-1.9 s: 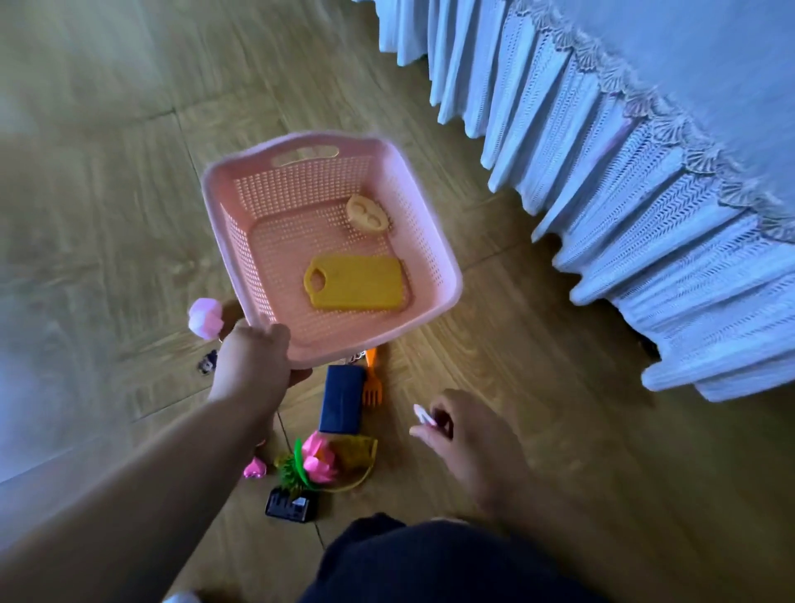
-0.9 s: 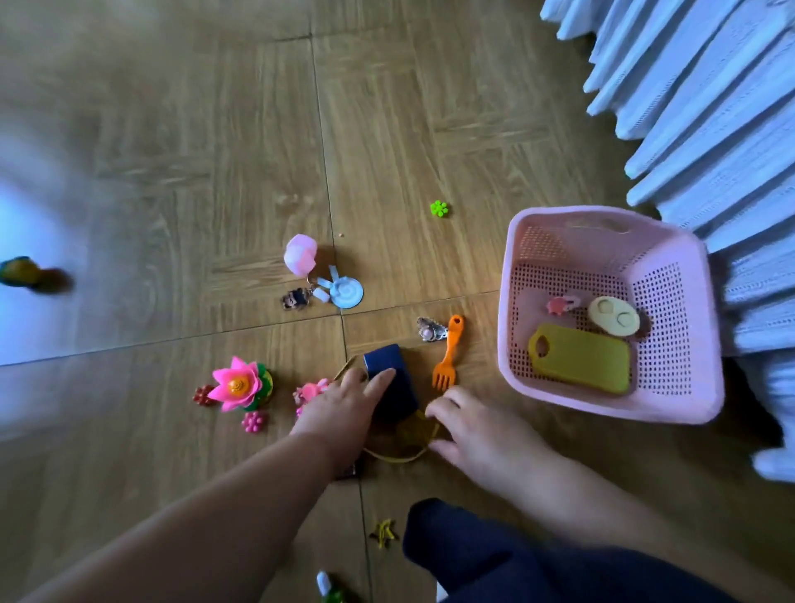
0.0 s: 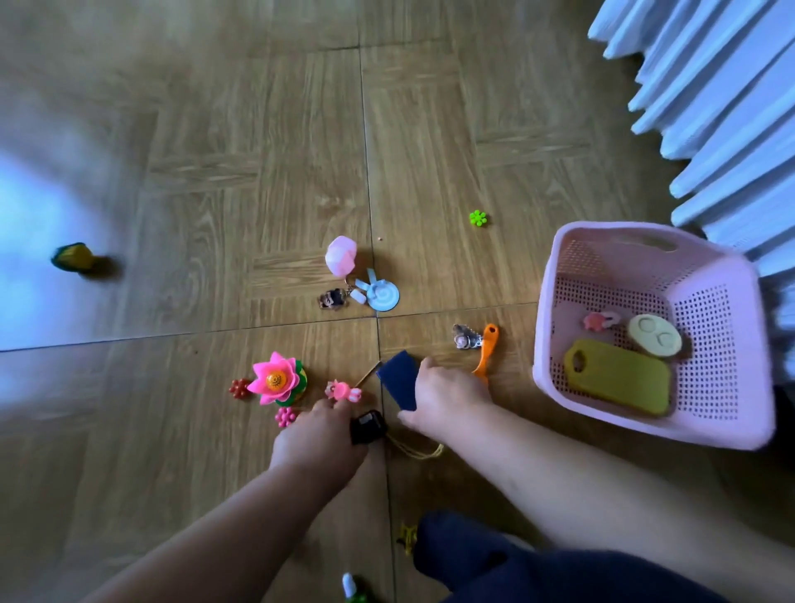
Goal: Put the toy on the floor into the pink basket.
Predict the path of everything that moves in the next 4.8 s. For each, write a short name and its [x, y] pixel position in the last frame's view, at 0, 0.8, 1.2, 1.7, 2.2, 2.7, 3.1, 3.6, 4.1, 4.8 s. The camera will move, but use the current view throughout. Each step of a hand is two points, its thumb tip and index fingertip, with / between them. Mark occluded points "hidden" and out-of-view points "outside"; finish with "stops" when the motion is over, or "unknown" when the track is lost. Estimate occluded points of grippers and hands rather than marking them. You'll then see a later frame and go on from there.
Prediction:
dark blue wallet: [400, 378] [649, 337] stops
orange toy fork: [486, 351] [486, 351] [486, 351] [407, 356] [410, 335] [414, 314] [636, 314] hidden hidden hidden
pink lotus toy with gold base: [278, 379] [278, 379] [278, 379] [296, 369] [292, 375] [324, 292] [551, 266] [602, 265] stops
small black box toy: [366, 426] [580, 315] stops
yellow star toy with cord: [422, 448] [627, 354] stops
light pink capsule toy: [340, 256] [340, 256] [340, 256] [340, 256] [336, 248] [375, 278] [375, 278] [375, 278] [375, 278] hidden
silver charm keychain: [466, 337] [466, 337] [466, 337] [413, 318] [413, 304] [413, 290] [660, 288] hidden hidden hidden
left hand: [365, 436]/[353, 405] [551, 297]/[545, 287] [365, 399]/[361, 366] [304, 351]/[288, 345] [306, 380]/[267, 365] [359, 279]/[331, 299] [585, 282]/[534, 256] [530, 281]/[517, 267] [369, 299]/[385, 245] [323, 331]/[320, 331]
right hand: [399, 403]/[430, 352] [659, 284]/[666, 276] [436, 363]/[450, 318] [413, 324]/[395, 313] [311, 254]/[349, 226] [412, 289]/[405, 284] [650, 280]/[647, 263] [633, 263]/[614, 245] [484, 236]/[464, 220] [353, 309]/[366, 280]

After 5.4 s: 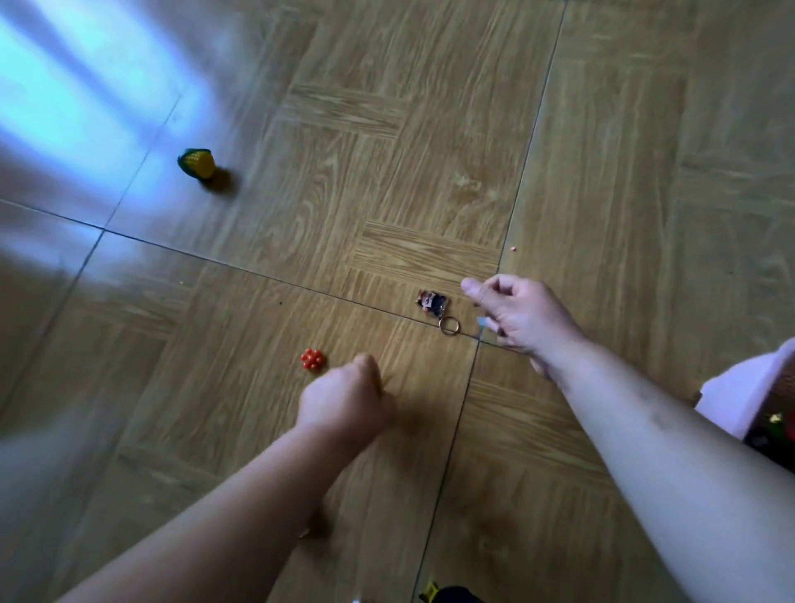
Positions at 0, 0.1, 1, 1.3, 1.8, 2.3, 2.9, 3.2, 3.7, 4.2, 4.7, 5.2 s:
pink plastic basket: [753, 400] [753, 400] [753, 400] [753, 400] [756, 425] [643, 305] [598, 301] [572, 308] [454, 283] [413, 269] stops
light pink capsule toy: hidden hidden [692, 476] [514, 361] [345, 252] stops
light blue bunny-eared disc: [487, 323] [491, 324] [532, 333] [532, 333] [532, 333] [465, 309] [402, 286] [388, 308] [419, 292] stops
small green flower: hidden hidden outside [685, 415] [478, 345] stops
dark cartoon figure keychain: [434, 303] [433, 303] outside [651, 359] [451, 275] stops
yellow and green toy corn: [196, 163] [196, 163] [196, 163] [196, 163] [196, 163] [196, 163] [196, 163] [196, 163] [196, 163] [196, 163] [196, 163] [165, 207]
left hand: [388, 385]/[377, 377] [352, 379]/[338, 367] outside/[778, 453] outside [584, 364]/[582, 335] [482, 360]/[506, 309] [425, 344]/[439, 296] [388, 327]/[394, 322] [404, 255]/[410, 232] [239, 289]/[257, 285] [157, 293]/[175, 280] [182, 189]/[198, 137]
right hand: [460, 284]/[476, 304] [435, 320]/[463, 315] outside outside outside [762, 383]/[733, 355] [728, 347]/[692, 333] [700, 358]/[667, 347] [551, 307]/[539, 302] [312, 414]/[305, 399] [278, 412]/[276, 384] [294, 265]/[311, 237]

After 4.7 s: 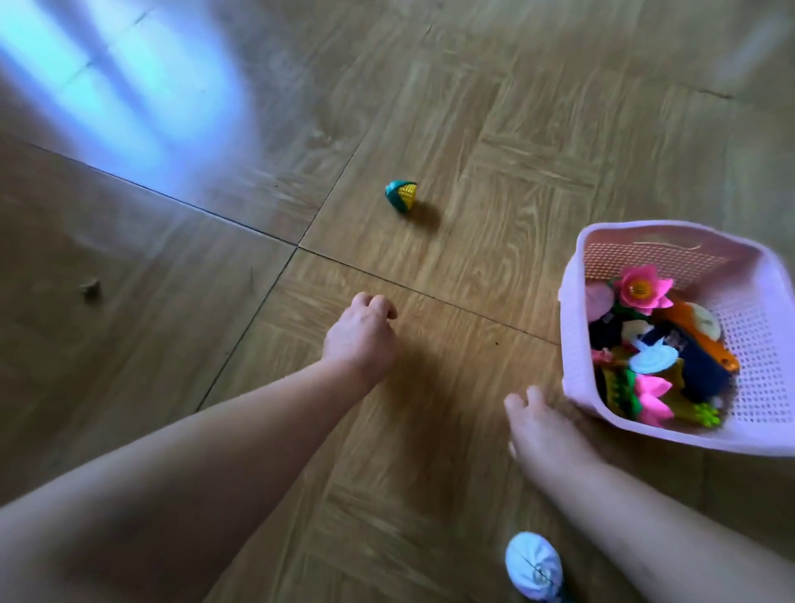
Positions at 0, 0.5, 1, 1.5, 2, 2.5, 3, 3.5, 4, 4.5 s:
yellow and green toy corn: [401, 195] [366, 231] [328, 270] [404, 279] [504, 291] [641, 308] [606, 345] stops
white wrapped egg toy: [533, 564] [533, 564] [533, 564] [533, 564] [533, 564] [533, 564] [533, 564] [613, 513] [703, 456] [643, 333]
small gold star trinket: outside outside outside outside outside outside outside outside [722, 569] hidden
left hand: [384, 318]/[391, 306] [394, 216]/[414, 169] [340, 270]/[322, 254] [115, 309]/[92, 280] [300, 285]/[310, 276] [714, 329]/[677, 314] outside/[660, 588] [581, 597]/[590, 571] [733, 482]/[754, 446] [678, 601]/[700, 596]
right hand: [518, 458]/[512, 426] [606, 311]/[623, 286] [413, 399]/[400, 381] [264, 413]/[245, 404] [375, 363]/[362, 361] [675, 426]/[680, 414] outside outside [724, 571]/[738, 564] outside/[728, 602]

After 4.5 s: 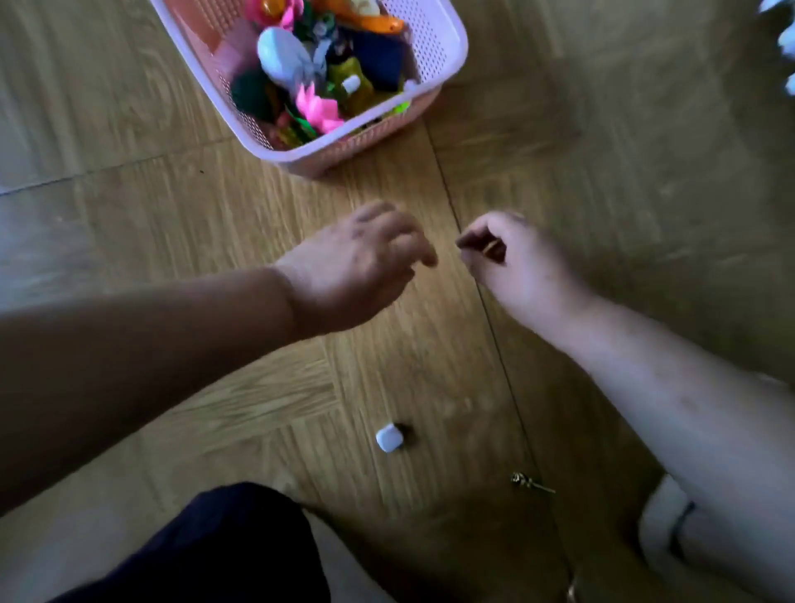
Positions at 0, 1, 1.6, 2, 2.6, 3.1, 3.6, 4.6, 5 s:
pink plastic basket: [317, 68] [317, 68] [317, 68] [317, 68] [317, 68] [331, 52] [409, 47] hidden hidden
small white cube: [390, 438] [463, 385] [450, 400] [405, 273] [321, 37] stops
gold key with blue gem: [530, 482] [547, 444] hidden hidden [688, 195] stops
small metal clasp: [571, 591] [571, 591] [562, 592] [490, 333] outside hidden hidden hidden hidden
left hand: [406, 266]/[424, 250] [482, 411]/[495, 401] [489, 394]/[497, 406] [452, 254]/[479, 240] [278, 85]/[180, 16] [307, 154]/[311, 130] [382, 142]/[377, 109] unknown
right hand: [459, 253]/[459, 241] [530, 454]/[532, 450] [551, 582]/outside [491, 305]/[476, 315] [392, 109]/[388, 95] [451, 65]/[438, 67] [531, 67]/[536, 84] unknown

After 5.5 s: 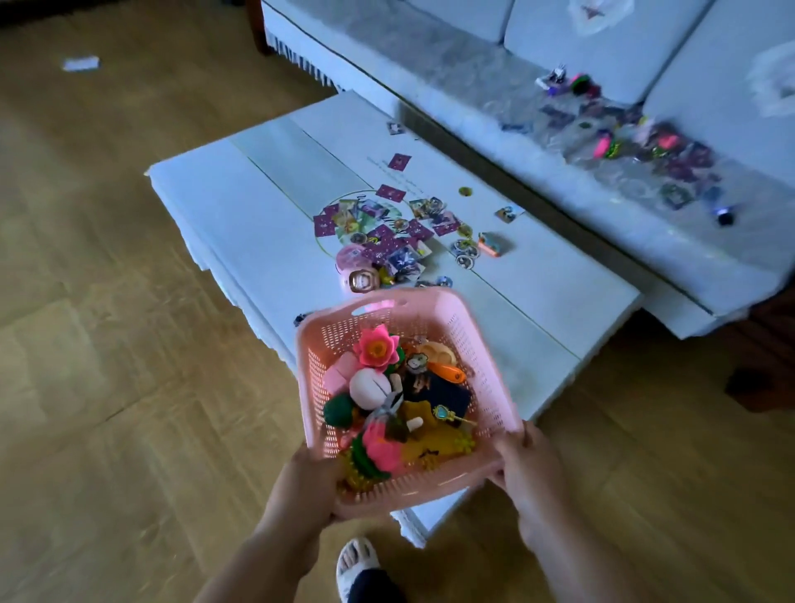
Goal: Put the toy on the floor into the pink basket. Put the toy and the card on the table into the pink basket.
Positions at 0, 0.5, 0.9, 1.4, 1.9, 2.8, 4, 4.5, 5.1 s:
pink plastic basket: [405, 400] [540, 313] [566, 313] [528, 313] stops
blue and orange toy: [489, 244] [489, 244] [489, 244] [489, 244] [489, 243] [477, 242] [506, 296] stops
dark square frame toy: [422, 290] [422, 290] [422, 290] [422, 290] [422, 290] [422, 290] [434, 274] [490, 322] [490, 322]
pink pony figure: [389, 310] [389, 310] [389, 310] [389, 310] [389, 310] [389, 310] [389, 310] [389, 310] [443, 258]
black oval toy: hidden hidden [404, 334] [404, 334] [404, 334] [404, 334] [404, 334] [404, 334] [419, 292]
left hand: [347, 478]/[358, 462] [501, 353]/[503, 343] [551, 355]/[552, 354] [514, 330]/[510, 337] [475, 270]/[456, 265] [454, 264]/[441, 261] [448, 265]/[426, 262] [449, 308]/[432, 304] [448, 304]/[428, 296]
right hand: [499, 433]/[486, 428] [621, 346]/[614, 339] [632, 309]/[629, 306] [586, 298]/[580, 299] [493, 238]/[499, 230] [477, 237]/[478, 228] [482, 255]/[480, 255] [429, 279]/[413, 275] [452, 256]/[443, 254]

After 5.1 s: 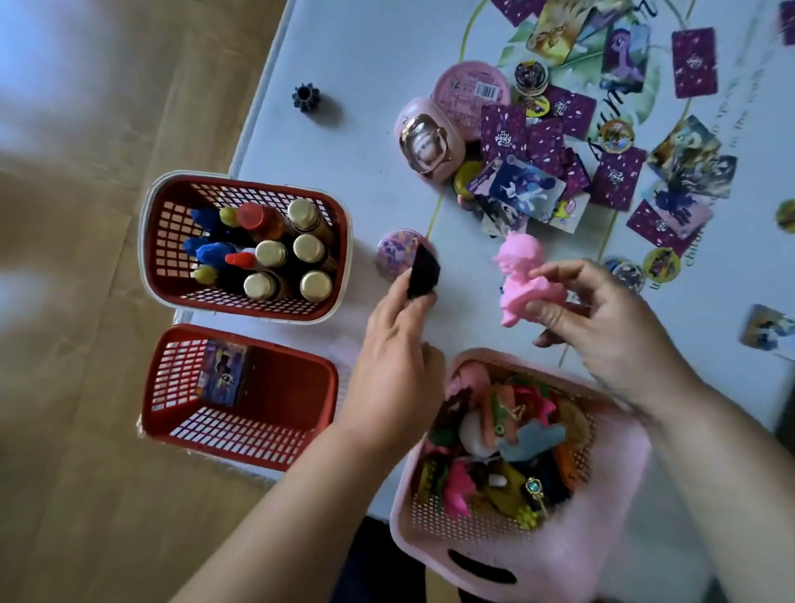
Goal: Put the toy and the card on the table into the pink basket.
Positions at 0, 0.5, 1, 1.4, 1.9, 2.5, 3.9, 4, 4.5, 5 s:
pink pony figure: [525, 279] [526, 456] [484, 510] stops
black oval toy: [422, 271] [493, 498] hidden hidden hidden hidden hidden hidden hidden hidden
round pink pony badge: [399, 254] [399, 254] [399, 254] [394, 260] [465, 278] [515, 286] [539, 408] stops
bunch of pony cards: [525, 187] [525, 187] [525, 187] [525, 187] [525, 187] [525, 187] [525, 187] [525, 187] [505, 170] [564, 300]
left hand: [417, 342]/[428, 290] [463, 522]/[484, 530] [382, 389]/[368, 339] [396, 371]/[409, 332] [428, 353]/[446, 320] [394, 369]/[410, 345] [534, 321]/[524, 294] [495, 262]/[485, 229] [458, 208]/[440, 177] [497, 249]/[503, 202]
right hand: [524, 305]/[529, 276] [557, 535]/[548, 498] [464, 340]/[458, 322] [419, 274]/[379, 241] [453, 293]/[469, 267] [502, 284]/[520, 271] [575, 299]/[596, 258] [534, 270]/[575, 204] [482, 222]/[505, 141] [557, 271]/[558, 267]

